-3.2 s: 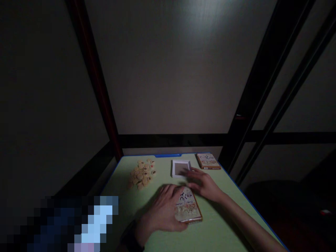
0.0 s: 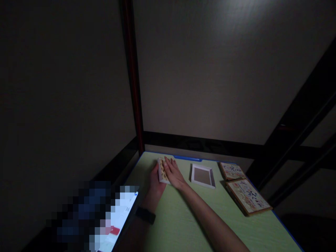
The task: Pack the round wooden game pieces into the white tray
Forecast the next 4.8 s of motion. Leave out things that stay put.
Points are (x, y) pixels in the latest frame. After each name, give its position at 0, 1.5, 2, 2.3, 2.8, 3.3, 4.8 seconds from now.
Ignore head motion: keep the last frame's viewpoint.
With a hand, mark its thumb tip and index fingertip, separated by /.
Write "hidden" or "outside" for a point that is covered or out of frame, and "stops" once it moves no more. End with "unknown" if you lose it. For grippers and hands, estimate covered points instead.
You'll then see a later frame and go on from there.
white cardboard tray: (166, 170) (182, 168) (182, 169) (177, 167) (172, 165) (153, 163) (205, 174)
bunch of round wooden game pieces: (166, 169) hidden hidden hidden (177, 181) (171, 176) (164, 173)
left hand: (160, 163)/(163, 160) (188, 172)/(180, 157) (188, 176)/(181, 158) (183, 173)/(175, 155) (179, 171)/(170, 153) (152, 159)/(148, 148) (198, 188)/(194, 173)

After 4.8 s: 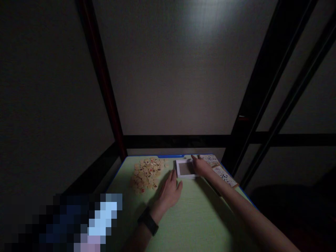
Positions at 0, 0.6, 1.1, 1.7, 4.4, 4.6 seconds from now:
left hand: (180, 181)/(177, 169) (179, 185)/(175, 173) (157, 181)/(154, 169) (148, 173)/(147, 167) unknown
right hand: (194, 162)/(191, 156) (190, 169)/(187, 162) (156, 161)/(155, 161) (152, 164)/(150, 164) (158, 176)/(156, 178) (153, 177)/(152, 178)

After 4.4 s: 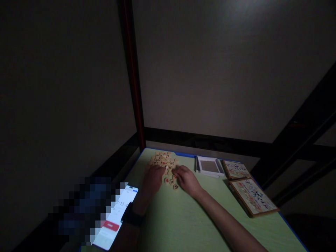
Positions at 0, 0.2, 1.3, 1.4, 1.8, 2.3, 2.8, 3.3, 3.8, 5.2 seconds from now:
round wooden game piece: hidden hidden hidden hidden (184, 176) (178, 174) (176, 179) hidden hidden hidden
right hand: (175, 174)/(172, 176) (169, 174)/(168, 174) (172, 175)/(167, 174) (176, 173)/(170, 171) (187, 178)/(181, 177) (178, 181)/(177, 178) (179, 186)/(178, 180) (181, 168)/(175, 166) (185, 171)/(180, 173) (165, 171)/(161, 170)

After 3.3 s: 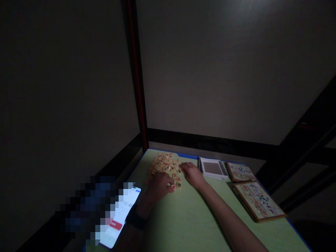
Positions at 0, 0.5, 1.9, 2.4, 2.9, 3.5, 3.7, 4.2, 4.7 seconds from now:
round wooden game piece: hidden hidden hidden (184, 190) (179, 190) (174, 189) hidden hidden hidden
left hand: (172, 190)/(174, 186) (159, 176)/(161, 178) (156, 176)/(159, 176) (166, 187)/(169, 185) (166, 194)/(168, 189) (147, 174)/(150, 174) (148, 174)/(149, 175) (147, 180)/(149, 179) (151, 177)/(151, 177)
right hand: (183, 169)/(178, 167) (188, 173)/(183, 174) (168, 172)/(164, 171) (184, 196)/(180, 191) (180, 194)/(176, 190) (174, 191)/(176, 191) (173, 186)/(174, 187) (157, 177)/(152, 176) (162, 177)/(156, 176)

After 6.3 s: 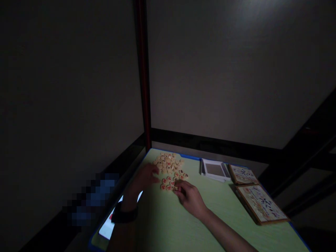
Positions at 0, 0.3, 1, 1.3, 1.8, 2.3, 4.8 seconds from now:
left hand: (156, 181)/(158, 176) (150, 185)/(153, 181) (156, 182)/(161, 180) stops
right hand: (175, 191)/(174, 190) (176, 192)/(173, 190) (177, 193)/(174, 193) (177, 192)/(174, 193) (179, 188)/(175, 190) (164, 173)/(162, 170) (172, 164)/(170, 166)

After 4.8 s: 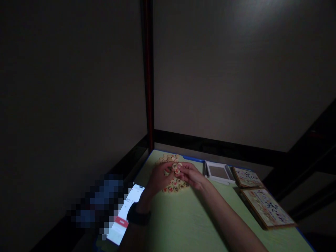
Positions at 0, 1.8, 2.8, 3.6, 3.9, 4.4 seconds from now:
round wooden game piece: (177, 169) hidden hidden (192, 175) hidden hidden
left hand: (172, 172)/(175, 163) (168, 177)/(169, 176) (166, 178)/(170, 178) (159, 172)/(163, 170) (155, 173)/(156, 173) unknown

